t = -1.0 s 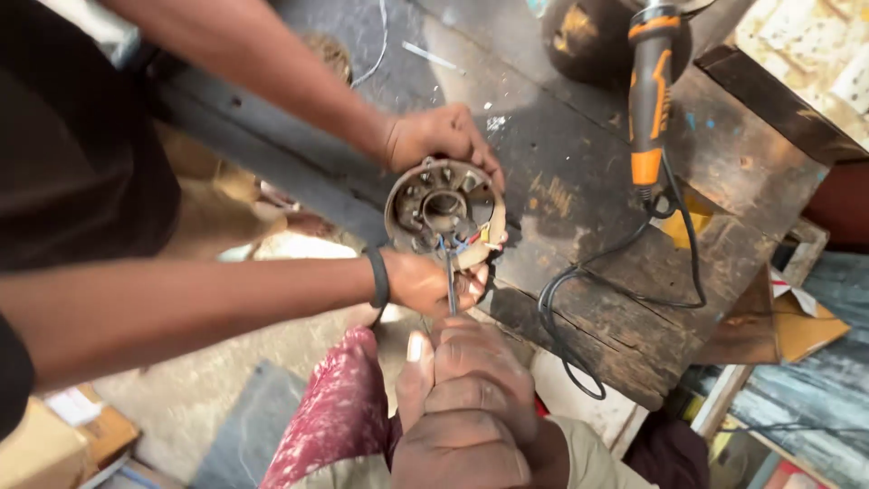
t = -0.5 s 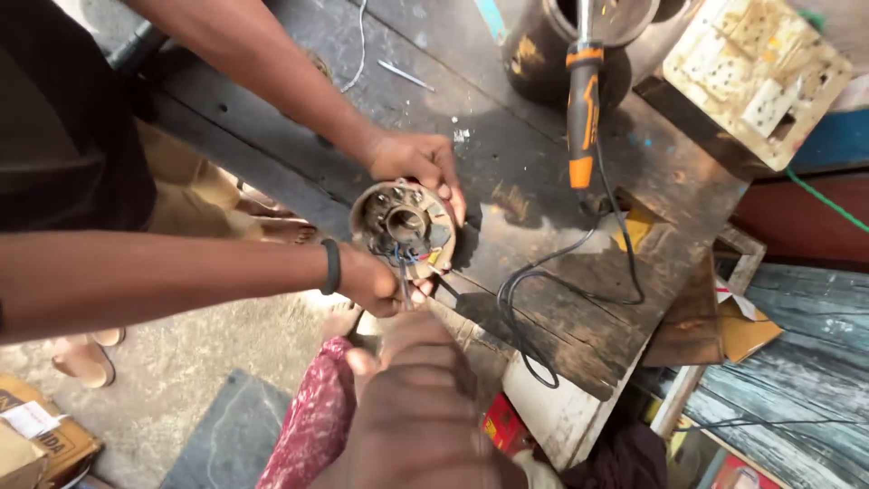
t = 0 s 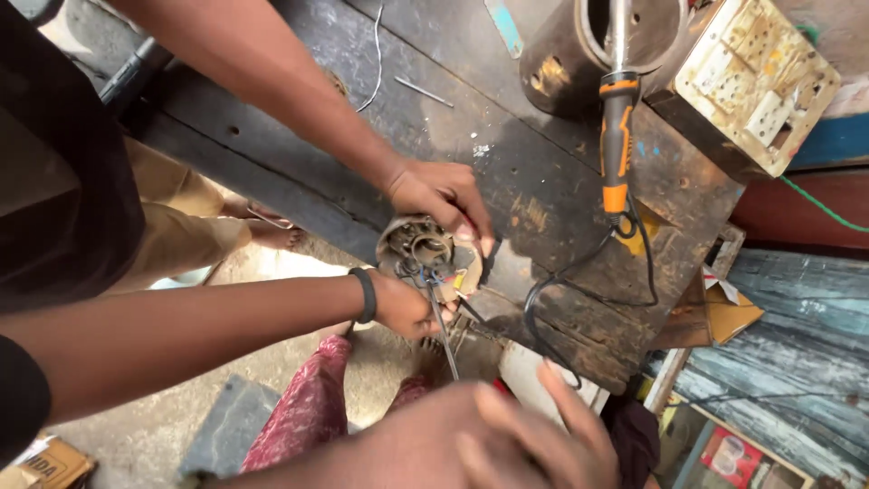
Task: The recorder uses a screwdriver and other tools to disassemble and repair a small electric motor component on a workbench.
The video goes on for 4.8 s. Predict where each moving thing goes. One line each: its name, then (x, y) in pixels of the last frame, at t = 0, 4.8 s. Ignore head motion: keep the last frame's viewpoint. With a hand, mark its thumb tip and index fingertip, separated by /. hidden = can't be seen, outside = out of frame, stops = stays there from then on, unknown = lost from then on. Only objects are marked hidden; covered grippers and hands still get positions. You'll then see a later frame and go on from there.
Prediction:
red-handled screwdriver: (451, 360) (470, 369)
left hand: (432, 326)/(432, 309) (432, 295)/(457, 297)
right hand: (469, 457)/(458, 428) (564, 437)/(574, 430)

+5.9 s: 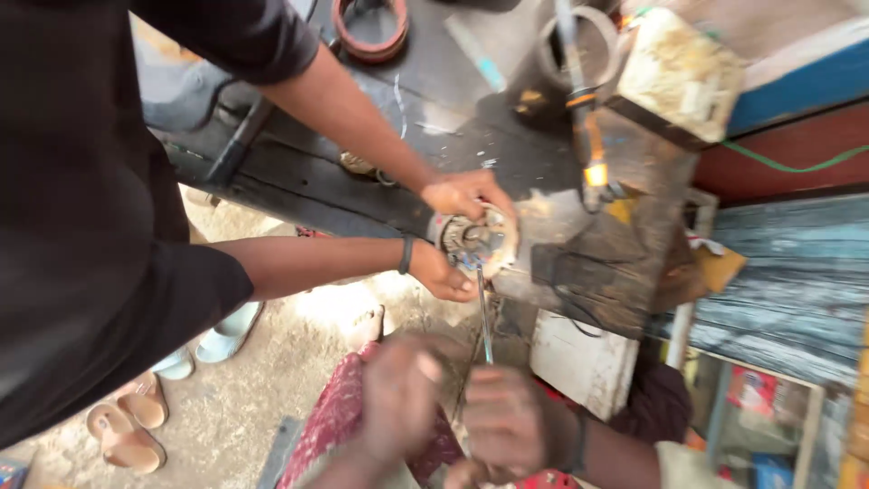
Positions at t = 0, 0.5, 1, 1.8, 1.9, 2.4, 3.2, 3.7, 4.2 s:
round red alternator housing: (474, 240) (559, 147) (496, 190) (490, 165) (483, 165) (464, 143) (456, 67) (528, 124) (576, 179)
red-handled screwdriver: (487, 346) (611, 443) (623, 438) (744, 328) (785, 364) (793, 379) (654, 218) (715, 203) hidden
left hand: (453, 300)/(466, 303) (576, 198)/(522, 102) (511, 224)/(466, 138) (282, 244)/(492, 149) (266, 227)/(493, 145) (275, 239)/(486, 158) (535, 146)/(406, 78) (532, 119)/(389, 100) (577, 169)/(536, 137)
right hand: (449, 459)/(476, 436) (565, 416)/(599, 454) (587, 401)/(616, 446) (701, 318)/(704, 283) (710, 361)/(732, 292) (572, 385)/(607, 204) (528, 222)/(614, 72) (636, 161)/(613, 139) (743, 140)/(655, 134)

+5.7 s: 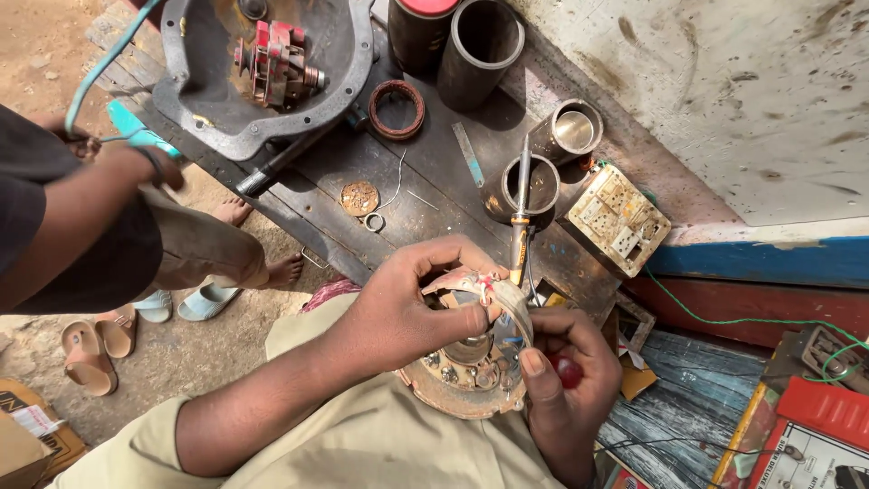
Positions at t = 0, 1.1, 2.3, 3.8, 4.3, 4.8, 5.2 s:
round red alternator housing: (468, 346) (449, 334) (455, 332) (461, 324) (457, 323) (459, 315) (451, 292)
red-handled screwdriver: (563, 368) (539, 350) hidden hidden hidden hidden hidden
left hand: (493, 316)/(498, 291) (451, 293)/(465, 265) (448, 284)/(461, 258) (425, 296)/(428, 285) (425, 307)/(410, 294) (408, 297)/(417, 260) (403, 271)/(406, 245)
right hand: (531, 351)/(531, 325) (505, 327)/(508, 303) (516, 329)/(511, 300) (528, 312)/(509, 304) (532, 310)/(507, 301) (532, 290)/(501, 295) (525, 270)/(498, 281)

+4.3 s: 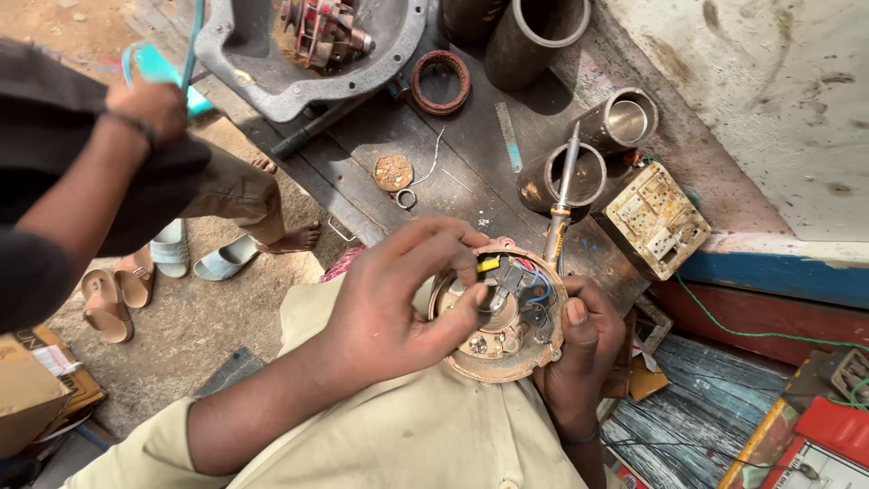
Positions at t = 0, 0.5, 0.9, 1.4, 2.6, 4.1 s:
round red alternator housing: (500, 314) (499, 304) (491, 279) (485, 303) (503, 312) (480, 257)
red-handled screwdriver: hidden hidden hidden hidden (670, 334) (626, 417)
left hand: (475, 297)/(461, 281) (456, 284)/(469, 246) (448, 254)/(454, 227) (445, 277)/(474, 216) (488, 307)/(501, 232) (460, 255)/(469, 206)
right hand: (578, 306)/(545, 292) (574, 284)/(537, 286) (568, 262)/(535, 270) (572, 290)/(533, 278) (536, 318)/(528, 274) (641, 363)/(626, 363)

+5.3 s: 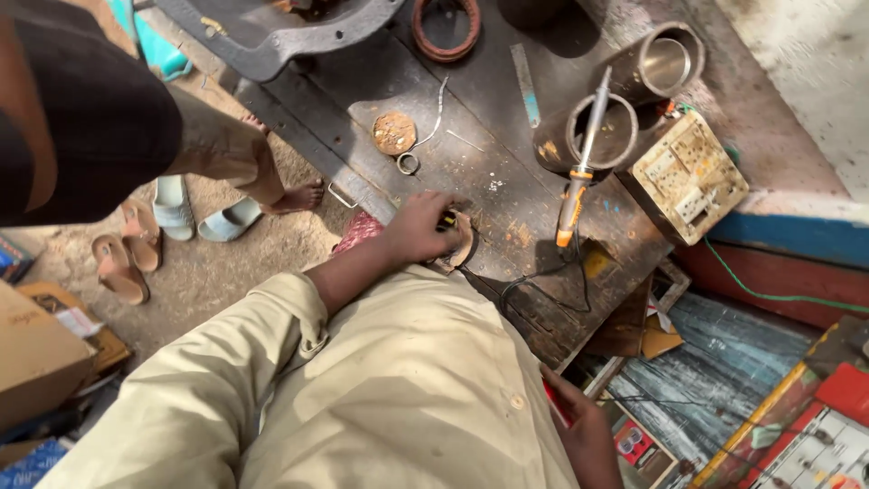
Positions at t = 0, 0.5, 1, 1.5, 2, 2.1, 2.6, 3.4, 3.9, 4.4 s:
red-handled screwdriver: (549, 391) (526, 326) (521, 318) (515, 304) (510, 297) (510, 295) (511, 294) (520, 275) (530, 278) (532, 281)
left hand: (461, 236)/(465, 200) (454, 263)/(460, 210) (453, 261)/(463, 200) (453, 260)/(454, 205) (446, 250)/(454, 205) (446, 250)/(454, 203) (444, 246)/(454, 204) (450, 246)/(459, 196) (459, 223)/(450, 196) (461, 212)/(446, 196)
right hand: (545, 400)/(546, 368) (538, 354)/(543, 328) (536, 338)/(536, 315) (529, 318)/(531, 300) (523, 310)/(526, 295) (521, 308)/(523, 295) (524, 307)/(523, 294) (586, 277)/(562, 290) (586, 276)/(569, 285) (590, 269)/(569, 281)

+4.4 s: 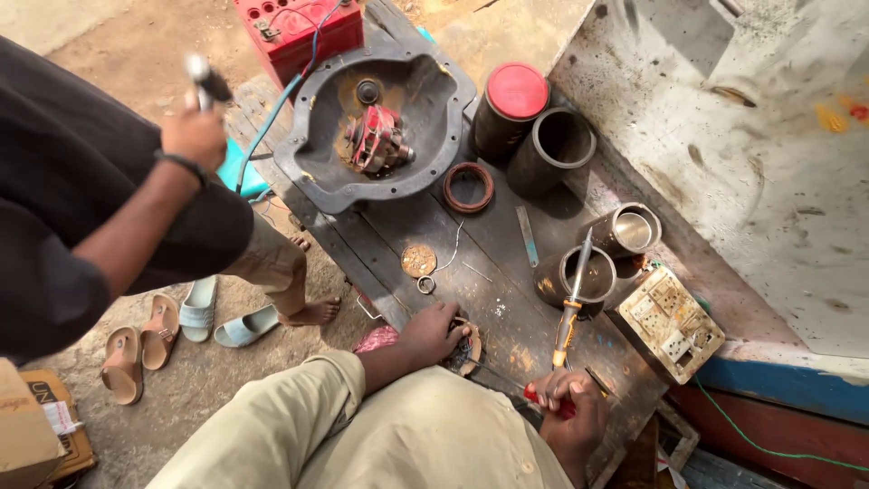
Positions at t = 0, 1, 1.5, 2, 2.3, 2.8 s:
round red alternator housing: (463, 348) (465, 348) (471, 327) stops
left hand: (468, 329)/(456, 315) (484, 312)/(473, 316) (478, 295)/(467, 300) stops
right hand: (577, 383)/(560, 394) (575, 380)/(540, 407) (581, 375)/(545, 400) (582, 384)/(549, 404) (570, 383)/(540, 402) (569, 386)/(539, 403)

